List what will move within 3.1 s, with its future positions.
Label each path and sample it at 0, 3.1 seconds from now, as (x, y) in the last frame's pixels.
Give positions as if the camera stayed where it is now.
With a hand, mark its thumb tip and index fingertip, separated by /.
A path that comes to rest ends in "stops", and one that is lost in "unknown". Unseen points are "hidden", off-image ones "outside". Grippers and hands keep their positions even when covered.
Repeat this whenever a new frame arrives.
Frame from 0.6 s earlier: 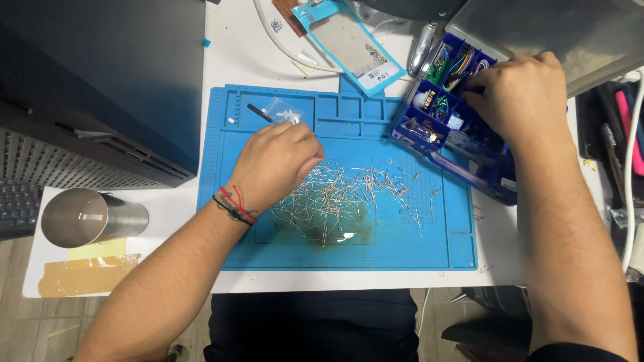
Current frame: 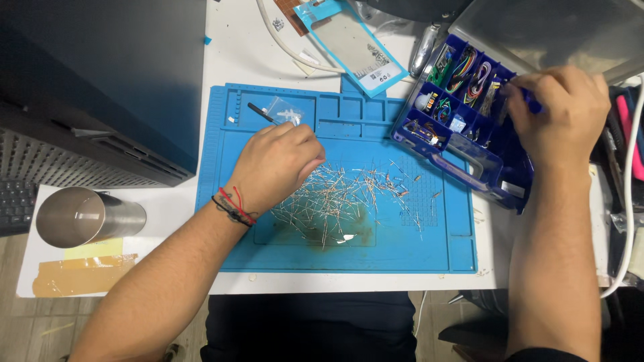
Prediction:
right hand: (509, 81)/(523, 86) (356, 176)/(351, 175)

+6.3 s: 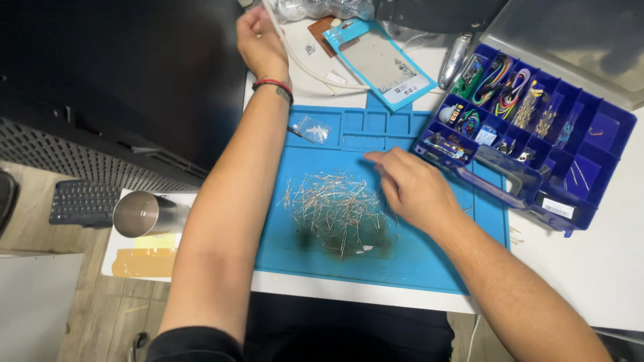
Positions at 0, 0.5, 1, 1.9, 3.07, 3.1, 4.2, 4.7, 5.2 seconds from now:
left hand: (262, 13)/(264, 10) (310, 111)/(297, 94) (365, 179)/(366, 165) (367, 175)/(370, 173) (363, 168)/(366, 167) (362, 166)/(365, 165) (371, 176)/(373, 173) (369, 182)/(370, 178) (368, 188)/(368, 184)
right hand: (387, 174)/(366, 160) (358, 199)/(356, 187) (366, 185)/(373, 184) (378, 175)/(377, 175) (396, 166)/(393, 165) (393, 169)/(393, 164) (383, 169)/(380, 170) (378, 173)/(380, 172) (379, 182)/(383, 181)

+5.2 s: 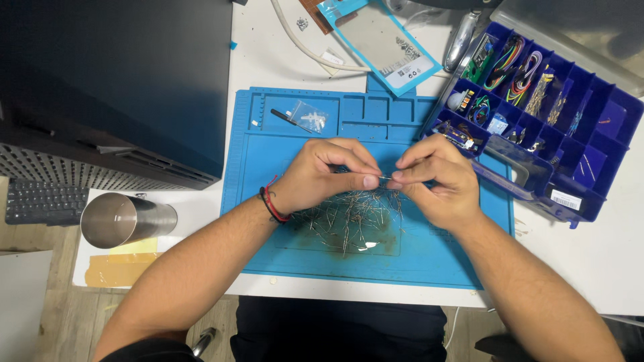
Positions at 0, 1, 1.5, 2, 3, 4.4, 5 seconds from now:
left hand: (378, 184)/(379, 180) (371, 170)/(363, 174) (366, 190)/(367, 173) (371, 182)/(373, 180) (385, 180)/(396, 165) (384, 181)/(393, 178) (386, 188)/(392, 185)
right hand: (389, 177)/(394, 176) (566, 90)/(568, 86) (510, 111)/(500, 93) (409, 163)/(403, 158) (389, 172)/(394, 172) (393, 174)/(395, 176) (393, 183)/(398, 185)

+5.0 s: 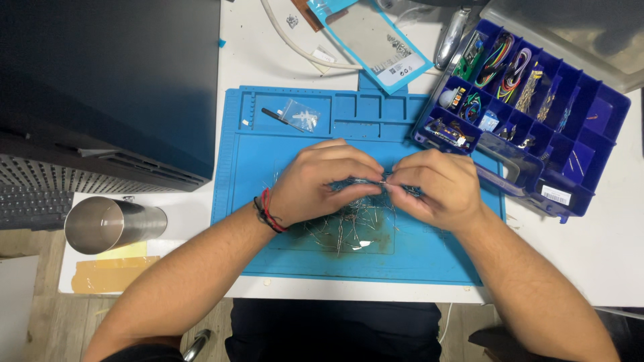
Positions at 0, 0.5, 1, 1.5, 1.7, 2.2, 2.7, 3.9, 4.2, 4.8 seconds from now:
small resistor with wire leads: (383, 182) (383, 183) (382, 187) (386, 193) (387, 196) hidden hidden hidden hidden hidden
left hand: (379, 186)/(385, 183) (374, 180)/(380, 182) (376, 186)/(380, 187) (377, 197)/(371, 205) (378, 199)/(372, 206) (364, 161)/(369, 145) (374, 179)/(374, 175) (353, 183)/(339, 182) (350, 175)/(335, 183) (360, 158)/(363, 162)
right hand: (386, 181)/(391, 183) (386, 179)/(392, 182) (384, 181)/(387, 187) (384, 189)/(393, 192) (385, 192)/(396, 193) (503, 114)/(508, 120) (542, 101)/(547, 105) (502, 100)/(543, 61) (505, 100)/(551, 63) (417, 160)/(421, 138)

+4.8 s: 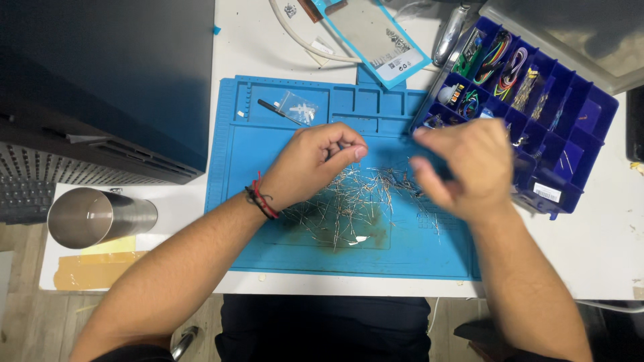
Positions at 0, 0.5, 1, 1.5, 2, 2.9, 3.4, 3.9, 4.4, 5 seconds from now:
small resistor with wire leads: hidden (380, 167) (381, 173) (382, 177) (384, 177) (387, 181) (387, 175) (388, 170) hidden hidden
left hand: (361, 152)/(363, 157) (374, 169)/(377, 165) (373, 173)/(378, 173) (372, 175)/(379, 176) (376, 177)/(382, 176) (378, 179)/(387, 179) (375, 174)/(381, 174) (370, 163)/(375, 165) (365, 150)/(363, 149) (366, 153)/(364, 153)
right hand: (418, 155)/(423, 133) (383, 166)/(383, 166) (380, 172)/(382, 172) (382, 176)/(385, 178) (382, 177)/(387, 177) (382, 183)/(391, 183) (388, 176)/(395, 176) (398, 168)/(400, 172) (570, 81)/(568, 88) (554, 101)/(582, 74)

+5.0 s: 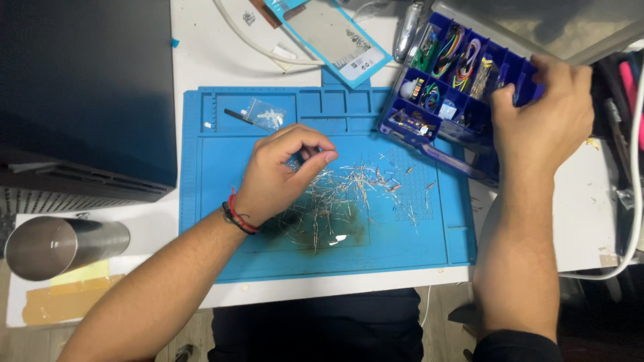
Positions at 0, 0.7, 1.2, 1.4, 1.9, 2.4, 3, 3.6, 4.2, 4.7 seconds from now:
left hand: (334, 154)/(331, 154) (336, 156)/(335, 154) (342, 164)/(345, 159) (342, 165)/(346, 159) (346, 172)/(349, 171) (342, 171)/(345, 172) (343, 170)/(352, 168) (346, 176)/(353, 171) (329, 152)/(333, 135) (329, 148)/(328, 134)
right hand: (509, 89)/(531, 62) (534, 94)/(521, 68) (349, 167)/(355, 161) (350, 164)/(354, 166) (351, 167)/(354, 169) (351, 169)/(352, 171) (354, 163)/(354, 163) (356, 170)/(359, 171) (434, 124)/(444, 132) (525, 99)/(529, 87)

